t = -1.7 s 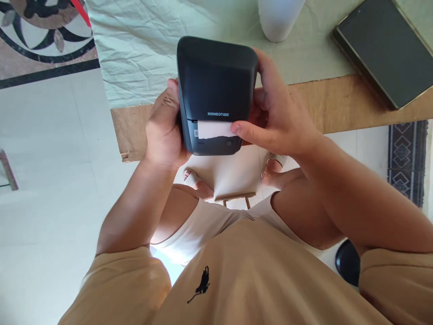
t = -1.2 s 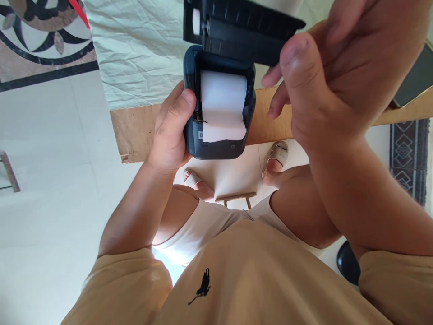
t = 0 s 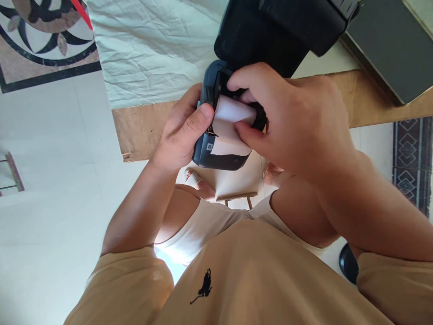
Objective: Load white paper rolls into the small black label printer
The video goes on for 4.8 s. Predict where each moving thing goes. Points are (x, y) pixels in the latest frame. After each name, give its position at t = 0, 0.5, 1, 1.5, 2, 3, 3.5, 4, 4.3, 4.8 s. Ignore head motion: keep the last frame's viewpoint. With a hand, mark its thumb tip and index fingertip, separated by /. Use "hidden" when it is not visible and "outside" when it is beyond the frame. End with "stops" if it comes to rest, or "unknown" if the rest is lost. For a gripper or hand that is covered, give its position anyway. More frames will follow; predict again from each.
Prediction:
small black label printer: (227, 117) (218, 103) stops
thin white paper roll with wide core: (234, 114) (324, 27) (310, 42) (310, 23) (310, 7) stops
thick white paper roll with narrow core: (287, 10) (287, 10) (287, 10) (287, 10) (287, 10) (272, 65) (272, 68) (283, 66) stops
left hand: (211, 97)/(228, 107) (186, 82)/(207, 91) (186, 83)/(213, 80) (187, 84)/(209, 81) (187, 87)/(208, 85) (191, 93)/(209, 90) (190, 94)/(212, 77) (187, 95)/(210, 85) (189, 94)/(211, 82) (187, 93)/(210, 90)
right hand: (242, 126)/(236, 90) (307, 46)/(308, 24) (289, 70)/(308, 15) unknown

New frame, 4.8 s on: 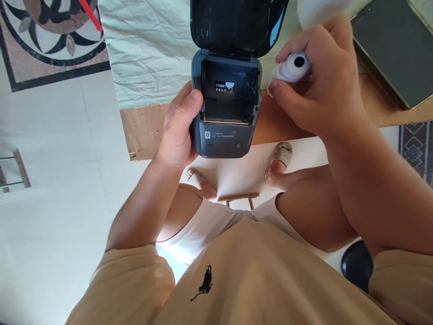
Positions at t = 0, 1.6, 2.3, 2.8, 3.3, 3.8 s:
thick white paper roll with narrow core: (290, 70) (238, 81) (226, 101) (224, 101) (231, 126) hidden
left hand: (195, 95)/(217, 92) (194, 90)/(215, 83) (193, 89)/(212, 98) (218, 134)/(209, 62) (217, 135)/(205, 64) (202, 107)/(211, 73)
right hand: (280, 88)/(278, 63) (249, 98)/(240, 67) (245, 114)/(237, 113) (243, 131)/(238, 117) (313, 71)/(288, 116) (237, 119)/(242, 58)

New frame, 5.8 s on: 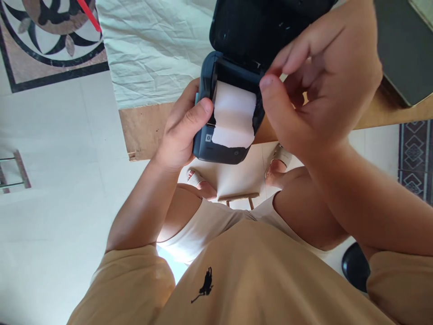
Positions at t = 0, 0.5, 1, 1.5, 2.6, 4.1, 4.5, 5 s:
small black label printer: (228, 110) (227, 117) (221, 102) stops
thin white paper roll with wide core: hidden hidden hidden hidden (318, 18) (305, 58) (301, 61) (301, 70)
thick white paper roll with narrow core: (235, 104) (234, 112) (315, 54) (286, 45) (275, 47) stops
left hand: (204, 99)/(224, 82) (211, 106)/(224, 96) (187, 85)/(210, 88) (184, 88)/(208, 86) (185, 89)/(209, 85) (193, 92)/(212, 90) stops
right hand: (273, 84)/(279, 79) (240, 128)/(236, 93) (312, 51)/(288, 23) (266, 66)/(277, 44) (330, 39)/outside (294, 88)/(294, 28) (291, 84)/(298, 38) (301, 89)/(291, 57)

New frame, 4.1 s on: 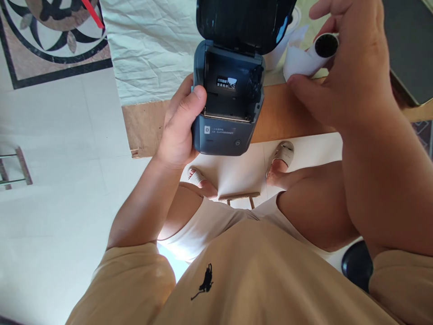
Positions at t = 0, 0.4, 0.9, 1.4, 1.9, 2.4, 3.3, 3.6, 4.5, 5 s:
thin white paper roll with wide core: (313, 54) (309, 57) (308, 67) (309, 65) (310, 67) (307, 68) (305, 72) stops
left hand: (199, 87)/(217, 85) (199, 88)/(218, 86) (200, 90)/(220, 84) (199, 91)/(220, 81) (197, 93)/(221, 81) (197, 94)/(221, 78) (200, 91)/(221, 78) (198, 92)/(222, 75) (199, 91)/(219, 83) (196, 89)/(220, 82)
right hand: (300, 85)/(302, 22) (297, 81)/(305, 33) (307, 86)/(297, 53) (298, 82)/(298, 48) (304, 86)/(300, 44) (300, 89)/(297, 52) (295, 92)/(293, 48) stops

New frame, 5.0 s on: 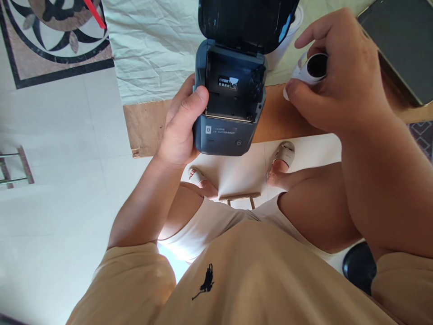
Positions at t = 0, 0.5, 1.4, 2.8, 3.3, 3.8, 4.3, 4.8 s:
thin white paper roll with wide core: (306, 71) (306, 72) (305, 73) (332, 36) (344, 27) (360, 16) stops
thick white paper roll with narrow core: (287, 40) (287, 40) (287, 40) (287, 40) (287, 40) (288, 33) (294, 59) (301, 54)
left hand: (198, 88)/(221, 80) (201, 91)/(222, 83) (200, 88)/(219, 86) (201, 91)/(222, 80) (199, 89)/(218, 90) (199, 92)/(224, 79) (202, 92)/(222, 80) (199, 94)/(223, 74)
right hand: (298, 91)/(294, 50) (298, 91)/(292, 53) (297, 92)/(292, 54) (319, 63)/outside unknown

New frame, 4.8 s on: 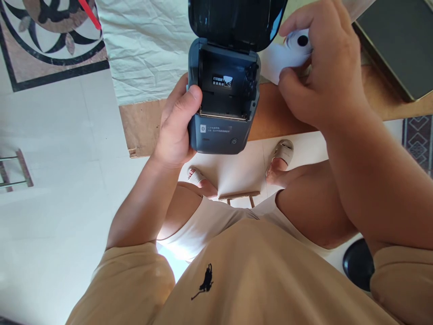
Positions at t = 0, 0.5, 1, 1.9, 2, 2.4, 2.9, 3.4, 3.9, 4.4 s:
thick white paper roll with narrow core: (293, 51) (288, 62) (288, 63) (290, 67) (292, 66) (286, 71) (283, 75) (285, 72) (289, 64) (294, 63)
left hand: (191, 93)/(214, 72) (190, 88)/(212, 84) (189, 89)/(213, 80) (195, 90)/(214, 80) (196, 92)/(213, 82) (193, 90)/(213, 83) (194, 89)/(212, 85) (194, 94)/(214, 78) stops
right hand: (294, 82)/(280, 38) (277, 76)/(274, 57) (277, 78)/(271, 62) (280, 77)/(278, 76) (281, 69)/(277, 75) (295, 80)/(270, 78) (292, 81)/(268, 79) (282, 87)/(267, 73) (279, 85)/(275, 40) (281, 75)/(272, 57)

